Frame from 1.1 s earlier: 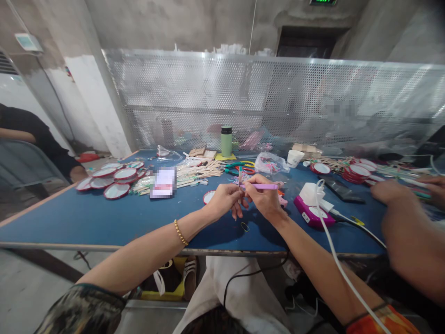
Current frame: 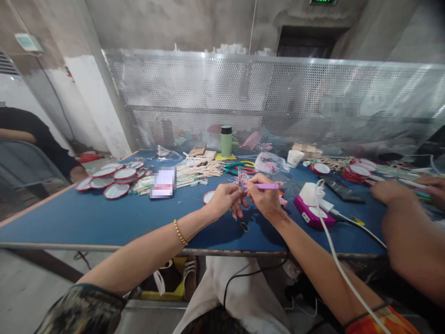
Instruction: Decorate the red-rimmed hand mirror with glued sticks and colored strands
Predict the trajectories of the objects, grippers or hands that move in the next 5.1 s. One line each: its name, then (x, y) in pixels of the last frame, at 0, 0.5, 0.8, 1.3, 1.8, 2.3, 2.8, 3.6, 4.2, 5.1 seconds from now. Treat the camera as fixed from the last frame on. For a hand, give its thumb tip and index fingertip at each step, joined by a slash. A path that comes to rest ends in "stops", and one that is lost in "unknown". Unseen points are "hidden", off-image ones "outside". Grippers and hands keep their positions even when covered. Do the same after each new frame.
purple marker pen: (264, 186) (264, 187) (264, 186) (265, 186) (276, 178) (251, 204) (252, 201) (253, 194) stops
wooden stick with colored bands: (240, 178) (240, 178) (240, 178) (240, 179) (236, 179) (229, 172) (236, 191) (240, 197) (242, 206) (242, 206)
pink hot glue gun: (282, 199) (282, 199) (282, 199) (282, 199) (282, 199) (282, 199) (282, 199) (275, 191) (270, 189) (270, 184)
left hand: (250, 191)/(245, 198) (249, 191)/(245, 198) (249, 191)/(245, 198) (251, 191)/(246, 198) (248, 190)/(241, 194) (231, 180)/(228, 186) (241, 203)/(236, 194) (243, 210)/(243, 206) (238, 222)/(238, 219) (265, 257)/(249, 220)
right hand: (247, 182)/(250, 189) (247, 182)/(249, 189) (246, 183)/(249, 189) (248, 182)/(250, 189) (260, 168)/(260, 171) (249, 193)/(245, 194) (254, 193)/(249, 191) (284, 206)/(278, 207) (267, 192)/(276, 192) (270, 196)/(271, 198)

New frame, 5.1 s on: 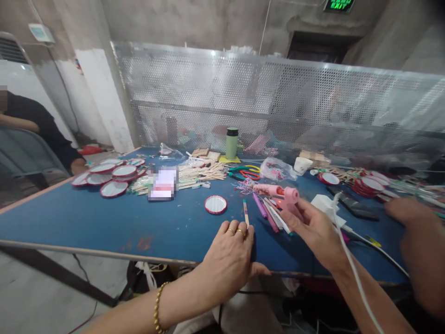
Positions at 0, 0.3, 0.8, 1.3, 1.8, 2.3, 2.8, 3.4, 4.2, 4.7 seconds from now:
pink hot glue gun: (282, 195) (281, 200) (288, 205) (287, 211) (281, 215) (274, 212) (274, 213) (274, 213) (275, 214) (277, 216)
left hand: (270, 275)/(253, 230) (273, 278)/(252, 232) (273, 282)/(256, 234) stops
right hand: (281, 208)/(280, 209) (279, 210)/(289, 226) (287, 216)/(283, 225) (291, 216)/(284, 230) (286, 219)/(279, 234) (279, 217)/(277, 234) (277, 216)/(277, 234) (278, 216)/(278, 234) (280, 218)/(279, 235) (281, 220)/(279, 235)

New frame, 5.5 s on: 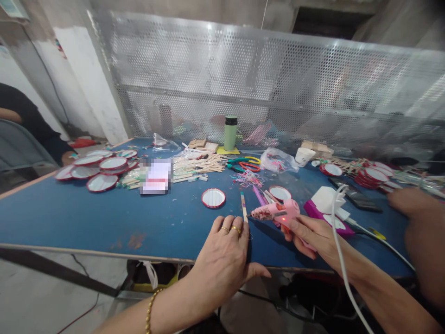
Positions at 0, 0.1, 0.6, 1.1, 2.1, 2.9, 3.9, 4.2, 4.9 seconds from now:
red-rimmed round mirror: (213, 198) (213, 198) (213, 198) (213, 198) (214, 198) (247, 216) (247, 220) stops
pink hot glue gun: (282, 213) (282, 213) (282, 214) (302, 200) (282, 189) (288, 192) stops
left hand: (275, 281)/(249, 228) (274, 281)/(250, 228) (276, 280)/(248, 229) (275, 277)/(249, 232) (213, 211)/(208, 190) (248, 233)/(239, 214) (241, 234)/(239, 214) (239, 237)/(239, 216) (238, 196)/(247, 190)
right hand: (285, 219)/(284, 236) (286, 219)/(284, 236) (286, 220)/(285, 238) (309, 209)/(292, 219) (283, 198)/(286, 199) (251, 226)/(251, 203) (250, 228)/(251, 210) (250, 233)/(251, 211) (252, 232)/(251, 212)

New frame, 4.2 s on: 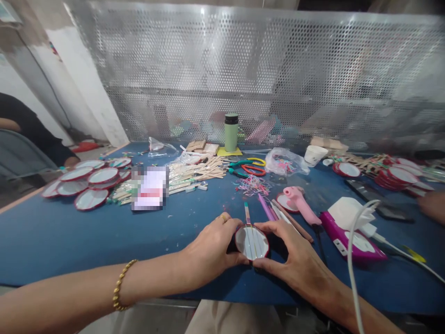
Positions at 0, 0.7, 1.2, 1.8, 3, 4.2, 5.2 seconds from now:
left hand: (244, 261)/(243, 234) (242, 211)/(251, 202) (248, 215)/(253, 215) (248, 216)/(252, 215) (247, 224)/(258, 201) (248, 222)/(257, 201) (255, 268)/(248, 269)

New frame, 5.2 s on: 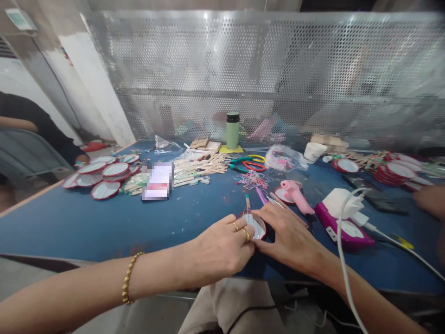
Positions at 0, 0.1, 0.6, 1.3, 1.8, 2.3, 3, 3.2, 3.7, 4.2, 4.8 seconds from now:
left hand: (251, 248)/(245, 250) (254, 252)/(247, 253) (248, 247)/(244, 250) (230, 172)/(232, 176) (246, 183)/(245, 185) (250, 248)/(244, 218) (243, 242)/(247, 221) (243, 241)/(246, 222) (246, 242)/(243, 223) (248, 243)/(245, 223) (248, 244)/(242, 226)

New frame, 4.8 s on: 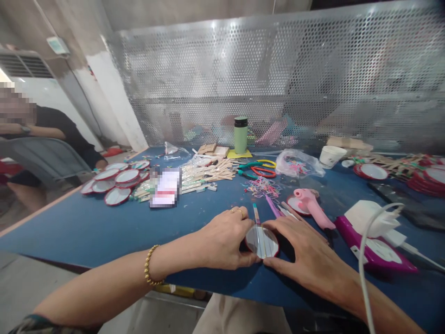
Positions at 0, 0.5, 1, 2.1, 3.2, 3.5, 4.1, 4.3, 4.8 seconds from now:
green-handled cutting pliers: (247, 171) (247, 171) (247, 171) (247, 171) (253, 186) (250, 193) (269, 162) (268, 160) (264, 171)
plain wooden stick: hidden hidden hidden hidden (258, 164) (265, 173) (245, 163) (253, 180) (251, 186)
left hand: (257, 261)/(251, 239) (250, 262)/(251, 237) (215, 169)/(215, 169) (246, 167)/(243, 162) (251, 167)/(247, 166) (261, 180)/(252, 179) (251, 161)/(250, 173) (259, 181)/(255, 177) (256, 188)/(248, 197)
right hand: (266, 252)/(260, 231) (256, 253)/(258, 232) (268, 236)/(265, 233) (269, 236)/(262, 241) (278, 212)/(270, 202) (255, 201)/(254, 200) (266, 167)/(276, 180) (260, 166)/(274, 179) (263, 176)/(266, 186)

